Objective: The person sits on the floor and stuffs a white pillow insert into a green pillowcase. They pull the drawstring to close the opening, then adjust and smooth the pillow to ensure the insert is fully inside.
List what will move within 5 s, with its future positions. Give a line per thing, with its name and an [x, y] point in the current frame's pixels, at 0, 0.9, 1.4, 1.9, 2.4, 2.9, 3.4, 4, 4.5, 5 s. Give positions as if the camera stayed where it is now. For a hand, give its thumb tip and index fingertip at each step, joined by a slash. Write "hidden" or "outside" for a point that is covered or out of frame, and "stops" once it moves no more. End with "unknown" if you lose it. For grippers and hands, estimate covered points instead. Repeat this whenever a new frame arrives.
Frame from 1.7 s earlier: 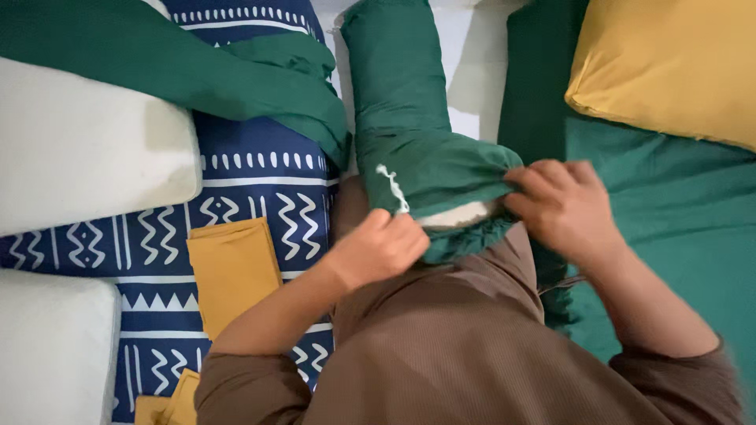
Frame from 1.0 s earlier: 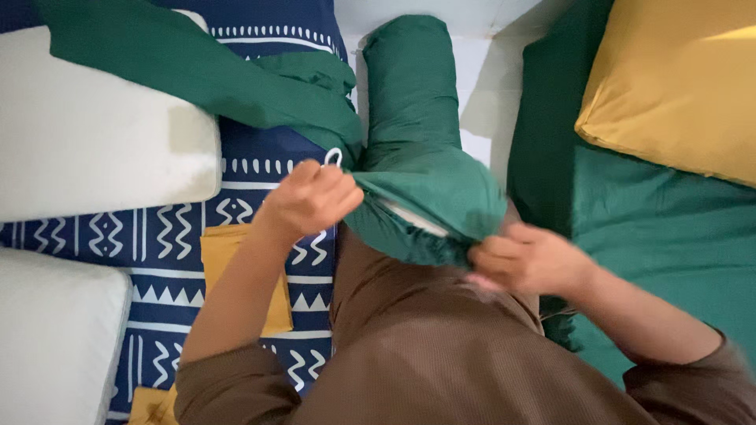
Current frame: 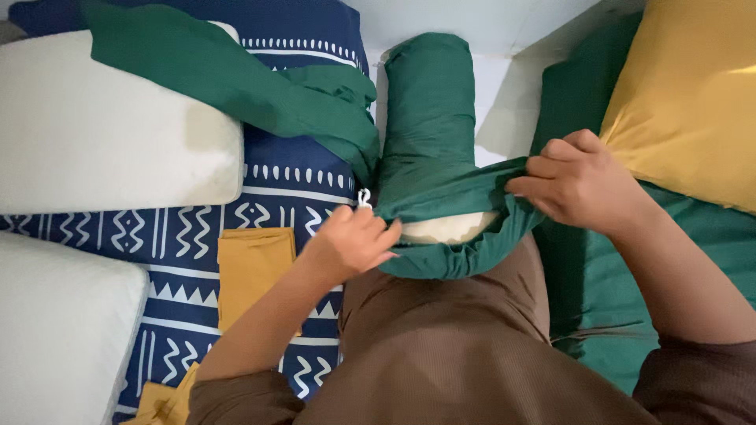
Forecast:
green bolster pillowcase: [432, 156] [420, 150] [427, 147] [418, 153] [428, 148] [422, 146] [425, 145] [423, 147] [420, 134] [427, 76]
white bolster pillow insert: [446, 228] [451, 244] [446, 238] [430, 241] [447, 232] [438, 232] [440, 235] [434, 255] [430, 220] [416, 123]
left hand: [385, 247]/[393, 228] [388, 273]/[400, 266] [376, 294]/[378, 282] [429, 297]/[423, 288] [394, 274]/[383, 269] [363, 274]/[353, 269] [376, 227]/[374, 205] [404, 281]/[425, 249] [396, 238]/[402, 193] [378, 131]/[364, 111]
right hand: [530, 192]/[520, 187] [443, 217]/[450, 192] [457, 173]/[460, 159] [464, 301]/[451, 273] [514, 272]/[516, 257] [537, 243]/[552, 222] [497, 255]/[485, 197] [457, 283]/[439, 242] [453, 192]/[445, 186] [455, 188]/[464, 165]

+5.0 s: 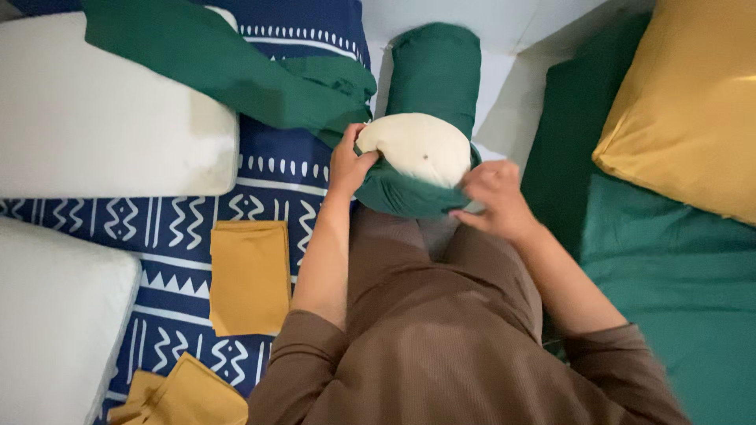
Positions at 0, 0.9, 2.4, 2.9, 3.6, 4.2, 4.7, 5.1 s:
green bolster pillowcase: [432, 100] [434, 58] [395, 79] [385, 107] [383, 111] [394, 116] [391, 100] [428, 47]
white bolster pillow insert: [419, 148] [436, 113] [446, 112] [429, 163] [431, 165] [403, 178] [409, 177] [446, 133]
folded yellow pillowcase: [250, 277] [250, 277] [250, 277] [263, 227] [379, 143] stops
crumpled yellow pillowcase: [180, 397] [180, 397] [180, 397] [180, 397] [180, 397] [144, 366] [270, 64] [340, 47]
left hand: [381, 151]/[367, 130] [394, 159]/[381, 133] [426, 210]/[432, 186] [238, 236]/[218, 228] [204, 207]/[161, 207] [174, 341]/[139, 350] [306, 142]/[278, 110] [330, 158]/[313, 147]
right hand: [457, 218]/[467, 196] [470, 156]/[470, 133] [453, 103]/[482, 72] [432, 181]/[460, 140] [435, 186]/[461, 144] [410, 195]/[431, 157] [418, 202]/[433, 165] [456, 142]/[478, 113]

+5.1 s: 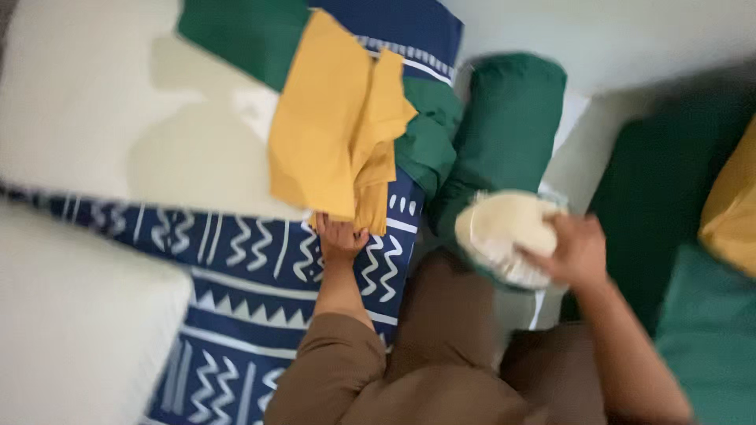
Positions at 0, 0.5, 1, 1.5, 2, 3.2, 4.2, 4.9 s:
green bolster pillowcase: [502, 148] [525, 137] [570, 186] [564, 376] [572, 386] [569, 395] [571, 310] outside
white bolster pillow insert: [506, 234] [479, 207] [566, 289] outside outside outside outside outside
left hand: [368, 222]/[353, 208] [375, 239]/[360, 218] [428, 228]/[409, 207] outside outside outside [487, 293]/[500, 287] outside
right hand: [517, 247]/[542, 222] [480, 206]/[497, 192] [570, 317]/[592, 321] outside outside [595, 423]/outside outside outside

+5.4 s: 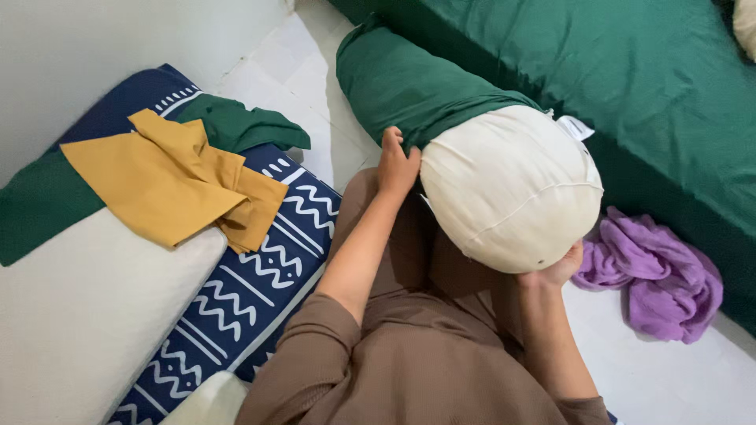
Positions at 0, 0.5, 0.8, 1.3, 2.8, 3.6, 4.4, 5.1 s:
green bolster pillowcase: [408, 89] [409, 89] [388, 95] [342, 104] [385, 96] [346, 115] [323, 116] [378, 91]
white bolster pillow insert: [510, 187] [514, 181] [485, 190] [419, 224] [479, 210] [453, 246] [459, 219] [477, 208]
left hand: [415, 153]/[401, 137] [428, 172]/[416, 166] [387, 156]/[393, 143] [353, 157]/[353, 143] [412, 161]/[416, 144] [374, 163]/[381, 150] [379, 129]/[374, 118] [374, 134]/[376, 124]
right hand: [573, 231]/[557, 203] [574, 222]/[554, 194] [548, 236]/[531, 214] [417, 162]/[411, 130] [522, 188]/[506, 164] [397, 225]/[406, 150] [469, 160]/[473, 157] [506, 157]/[504, 151]

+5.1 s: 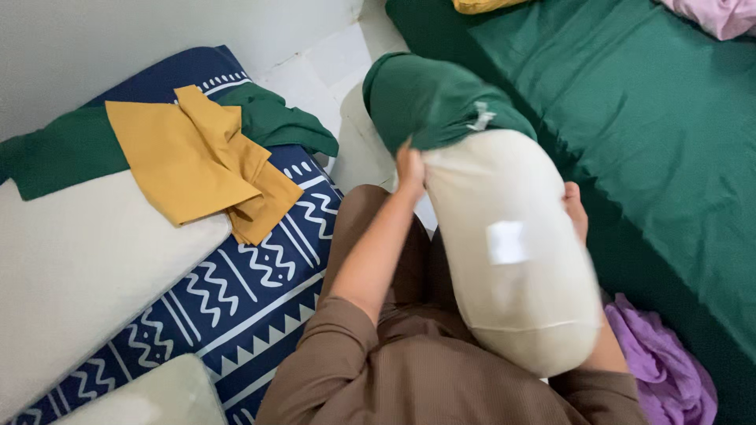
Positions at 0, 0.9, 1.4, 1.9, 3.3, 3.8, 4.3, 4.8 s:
green bolster pillowcase: [431, 104] [401, 121] [388, 111] [411, 128] [335, 122] [411, 126] [412, 125] [415, 132]
white bolster pillow insert: [510, 242] [486, 246] [468, 247] [490, 238] [493, 255] [509, 259] [513, 247] [544, 253]
left hand: [418, 145]/[421, 136] [440, 152]/[435, 146] [438, 146]/[454, 134] [418, 223]/[433, 183] [396, 108]/[400, 97] [422, 191]/[426, 176] [420, 199]/[407, 159] [406, 183]/[408, 165]
right hand: [553, 197]/[552, 192] [458, 161]/[476, 140] [449, 179]/[468, 152] [510, 173]/[506, 165] [471, 170]/[457, 161] [510, 196]/[501, 182] [536, 166]/[541, 157] [443, 204]/[438, 175]

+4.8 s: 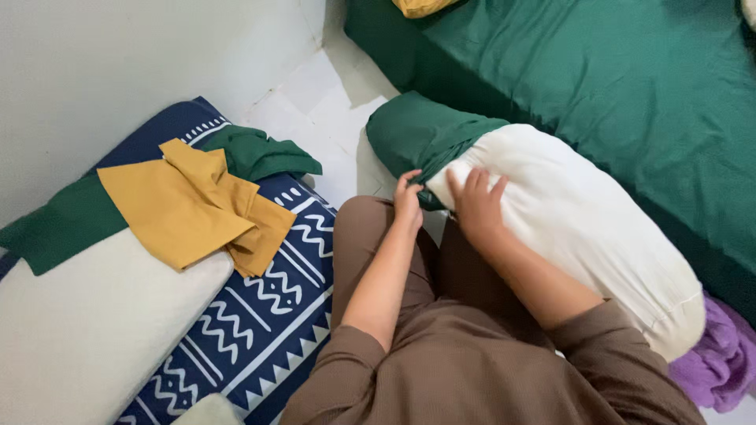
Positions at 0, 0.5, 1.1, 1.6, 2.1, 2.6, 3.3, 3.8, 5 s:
green bolster pillowcase: [423, 136] [373, 148] [391, 145] [396, 160] [405, 158] [414, 176] [408, 178] [375, 161] [387, 151]
white bolster pillow insert: [573, 227] [553, 249] [536, 241] [572, 217] [584, 235] [545, 253] [578, 253] [550, 242] [566, 239]
left hand: [421, 185]/[421, 168] [439, 99]/[450, 89] [404, 186]/[422, 146] [441, 165]/[450, 142] [443, 157]/[457, 134] [474, 202]/[486, 185] [433, 208]/[438, 203] [406, 149]/[415, 142] [456, 183]/[470, 177]
right hand: [463, 197]/[454, 170] [517, 158]/[506, 152] [517, 172]/[501, 164] [546, 141]/[547, 140] [534, 184]/[549, 174] [540, 174]/[547, 176] [467, 237]/[470, 184] [528, 171]/[517, 159] [586, 173]/[575, 172]

